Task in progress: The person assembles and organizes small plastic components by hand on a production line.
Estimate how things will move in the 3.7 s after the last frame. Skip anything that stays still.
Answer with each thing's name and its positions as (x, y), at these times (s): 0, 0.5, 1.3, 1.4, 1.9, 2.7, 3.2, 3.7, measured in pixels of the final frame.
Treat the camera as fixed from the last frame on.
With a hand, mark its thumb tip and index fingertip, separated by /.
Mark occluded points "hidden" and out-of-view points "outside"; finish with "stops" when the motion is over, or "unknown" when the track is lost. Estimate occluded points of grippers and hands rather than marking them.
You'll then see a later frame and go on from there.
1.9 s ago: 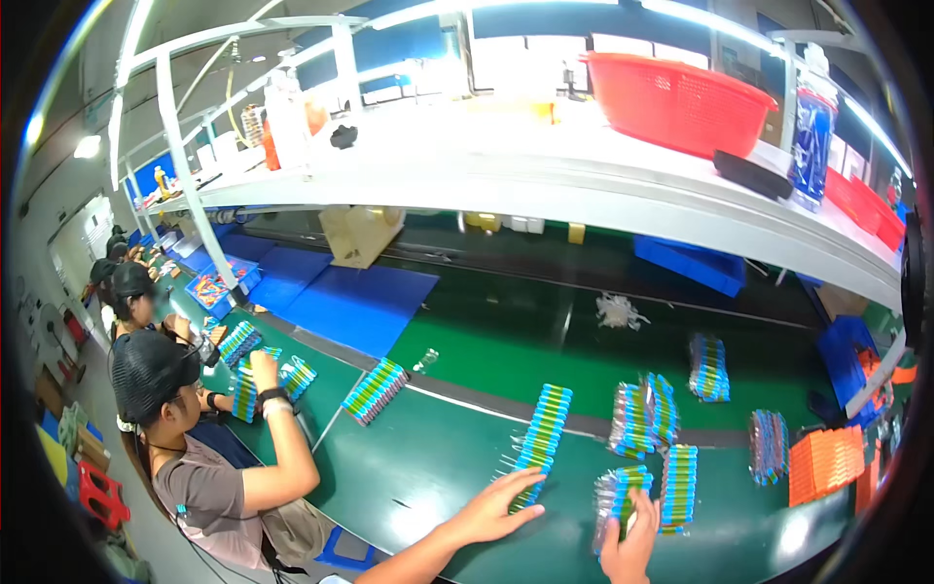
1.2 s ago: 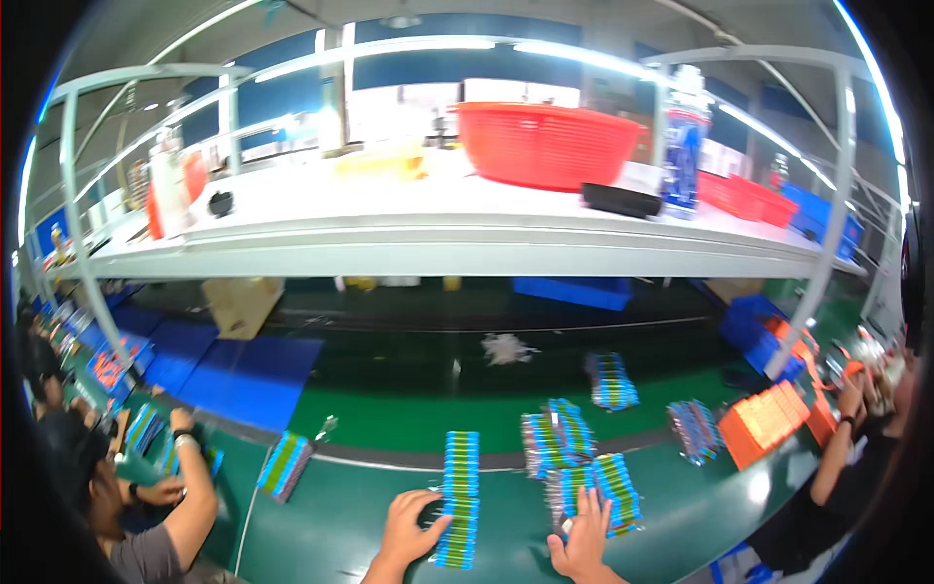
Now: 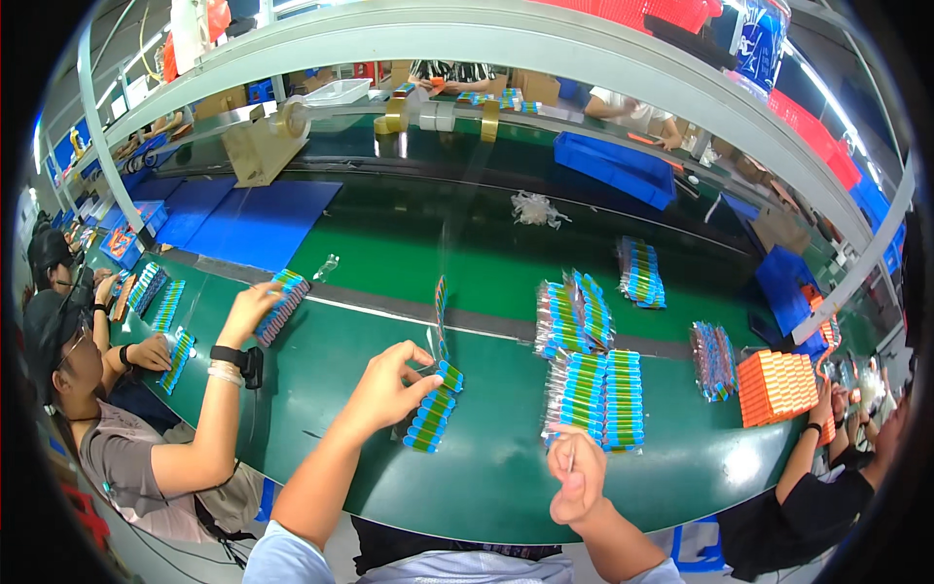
small knife with white handle: (569, 461) (498, 447) (491, 442) (489, 443) (547, 442) (525, 448) (673, 426) (606, 402)
strip of blue-green wrapped pieces: (441, 321) (450, 333) (492, 382) (492, 386) (465, 364) (465, 364) (432, 368) (452, 365)
strip of blue-green wrapped pieces: (432, 410) (431, 416) (463, 452) (462, 457) (464, 435) (460, 432) (572, 429) (572, 429)
left hand: (436, 384)/(425, 367) (422, 411)/(416, 338) (446, 464)/(467, 392) (446, 467)/(469, 396) (444, 451)/(452, 359) (426, 453)/(455, 360) (406, 394)/(402, 391) (429, 392)/(427, 367)
right hand: (564, 466)/(564, 468) (491, 448)/(503, 447) (508, 449)/(507, 442) (504, 453)/(501, 443) (532, 447)/(547, 439) (474, 462)/(501, 452) (601, 417)/(638, 412) (600, 402)/(627, 391)

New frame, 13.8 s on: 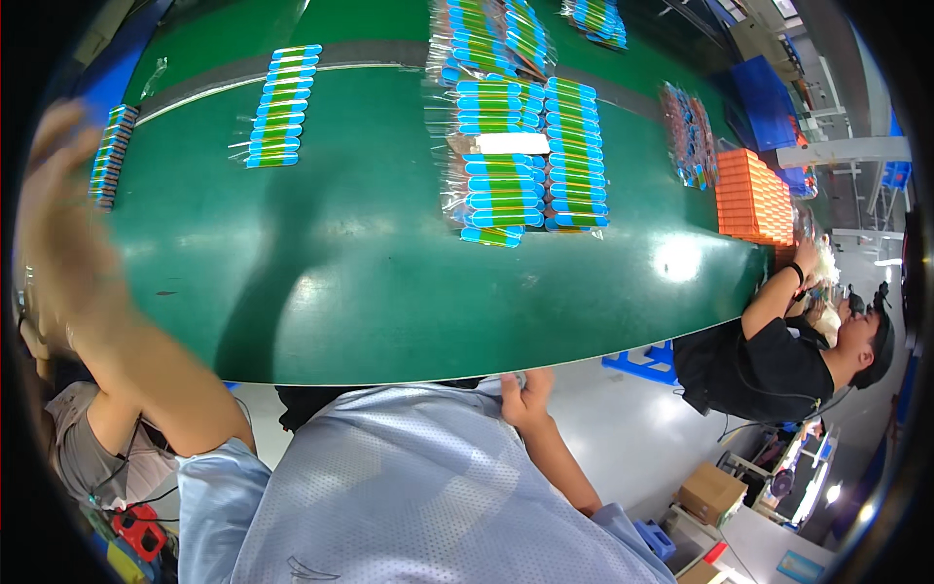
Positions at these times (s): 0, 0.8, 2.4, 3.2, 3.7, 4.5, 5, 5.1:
strip of blue-green wrapped pieces: (282, 107) (360, 277) (386, 344) (374, 339) (365, 338) (338, 332) (328, 329) (328, 329)
strip of blue-green wrapped pieces: hidden hidden (371, 247) (368, 223) (349, 227) (331, 200) (342, 190) (337, 194)
strip of blue-green wrapped pieces: hidden hidden hidden hidden hidden hidden (668, 128) (534, 105)
left hand: (161, 124)/(171, 72) (355, 326)/(353, 311) (391, 379)/(381, 320) (379, 383)/(372, 327) (373, 383)/(357, 319) (344, 387)/(322, 316) (355, 213)/(355, 175) (357, 220)/(356, 181)
right hand: (504, 371)/(504, 354) (655, 267)/(656, 263) (373, 218)/(372, 196) (383, 204)/(382, 171) (364, 206)/(366, 175) (623, 63)/(658, 59) (668, 129)/(678, 118) (538, 117)/(556, 83)

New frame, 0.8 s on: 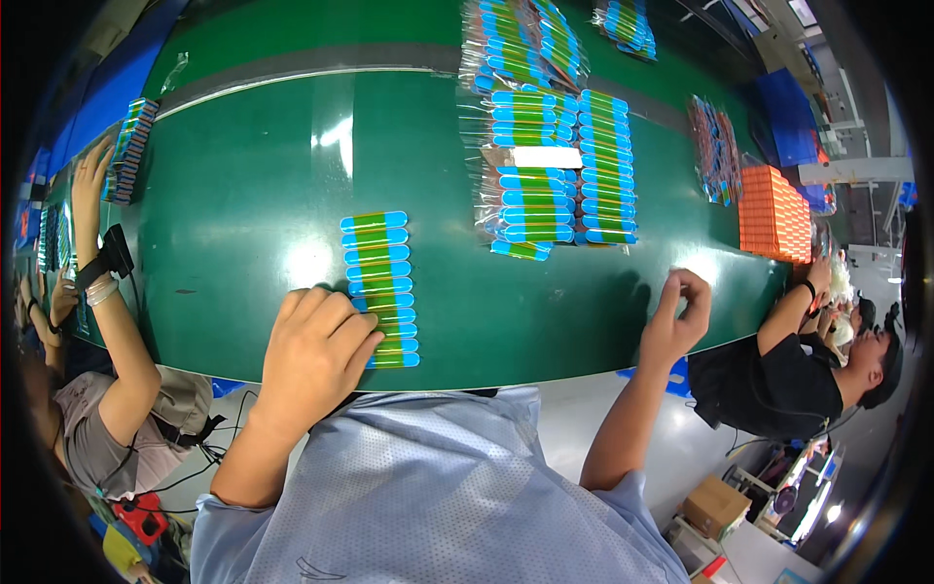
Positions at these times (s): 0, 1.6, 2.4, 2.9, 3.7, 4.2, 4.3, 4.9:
strip of blue-green wrapped pieces: (379, 289) (405, 355) (392, 350) (383, 349) (355, 342) (346, 340) stops
strip of blue-green wrapped pieces: hidden (390, 258) (387, 232) (367, 236) (348, 208) (360, 198) (355, 202) (341, 202)
strip of blue-green wrapped pieces: hidden hidden hidden hidden hidden (697, 142) (564, 117) (360, 86)
left hand: (373, 337)/(371, 323) (408, 389)/(399, 330) (396, 393)/(390, 338) (390, 393)/(375, 329) (361, 399)/(339, 326) (373, 221)/(373, 182) (375, 229)/(375, 188) (363, 228)/(358, 170)
right hand: (675, 279)/(676, 276) (393, 230)/(392, 207) (403, 214)/(403, 180) (383, 216)/(386, 184) (661, 80)/(695, 76) (695, 142)/(704, 131) (568, 130)/(585, 94) (379, 60)/(388, 52)

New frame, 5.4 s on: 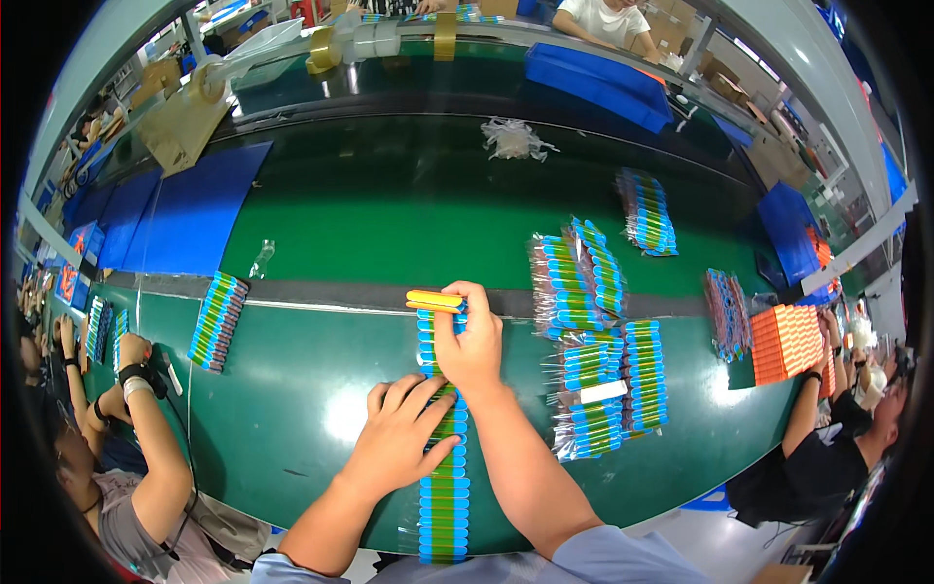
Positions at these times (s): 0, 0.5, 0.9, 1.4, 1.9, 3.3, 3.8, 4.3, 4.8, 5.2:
left hand: (455, 443)/(454, 401) (463, 442)/(448, 376) (469, 438)/(458, 374) (471, 453)/(459, 383) (405, 432)/(415, 348) unknown
right hand: (443, 304)/(450, 292) (447, 302)/(468, 279) (449, 225)/(467, 191) outside/(452, 582) (550, 556)/(565, 552) (499, 558)/(493, 526) (498, 558)/(492, 524) (566, 574)/(563, 560) (583, 538)/(609, 544) (584, 536)/(609, 547)

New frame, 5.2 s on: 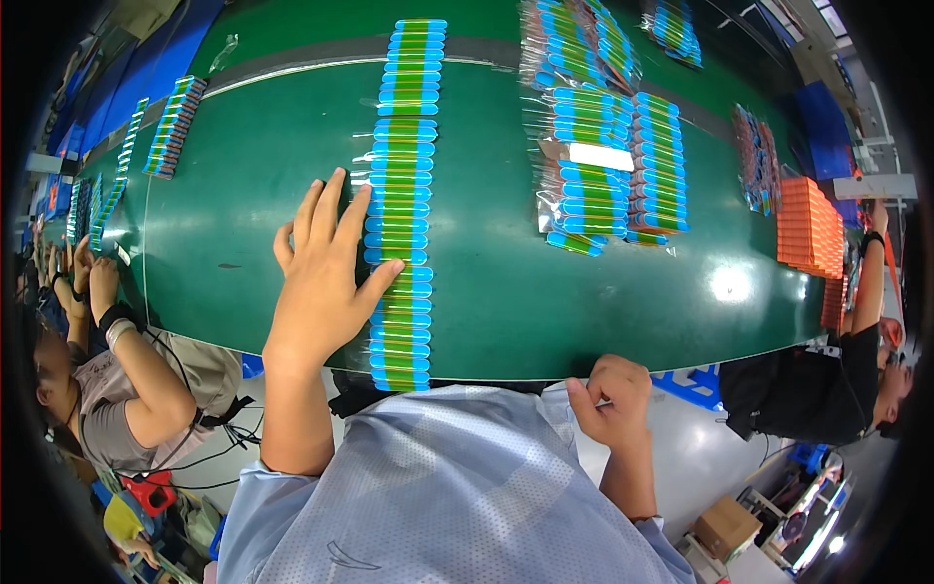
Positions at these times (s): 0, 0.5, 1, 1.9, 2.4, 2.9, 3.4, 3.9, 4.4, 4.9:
small knife with white handle: (591, 155) (591, 155) (591, 155) (591, 155) (591, 155) (591, 155) (591, 155) (602, 159) (492, 264) (476, 270)
strip of blue-green wrapped pieces: (400, 328) (389, 319) (386, 322) (391, 330) (474, 331) (393, 338) (414, 342) (413, 344) (419, 337) (423, 340)
strip of blue-green wrapped pieces: (400, 188) (392, 189) (396, 189) (415, 201) (475, 201) (384, 206) (421, 214) stops
strip of blue-green wrapped pieces: (413, 66) (399, 70) (409, 61) (426, 65) (462, 62) (382, 79) (426, 87) stops
left hand: (386, 265)/(366, 190) (377, 249)/(353, 189) (368, 257)/(362, 215) (405, 304)/(393, 258) (460, 322)/(451, 236) (376, 281)/(342, 205) (408, 299)/(374, 208) (405, 288)/(352, 204) (404, 292)/(369, 224) (401, 311)/(376, 236)
right hand: (570, 378)/(599, 401) (566, 378)/(594, 402) (560, 375)/(590, 396) (551, 372)/(581, 391) (474, 356)/(479, 303) (491, 350)/(498, 332) (678, 245)/(692, 240) (619, 172)/(624, 158) (527, 267)/(515, 260) (522, 286)/(498, 272)

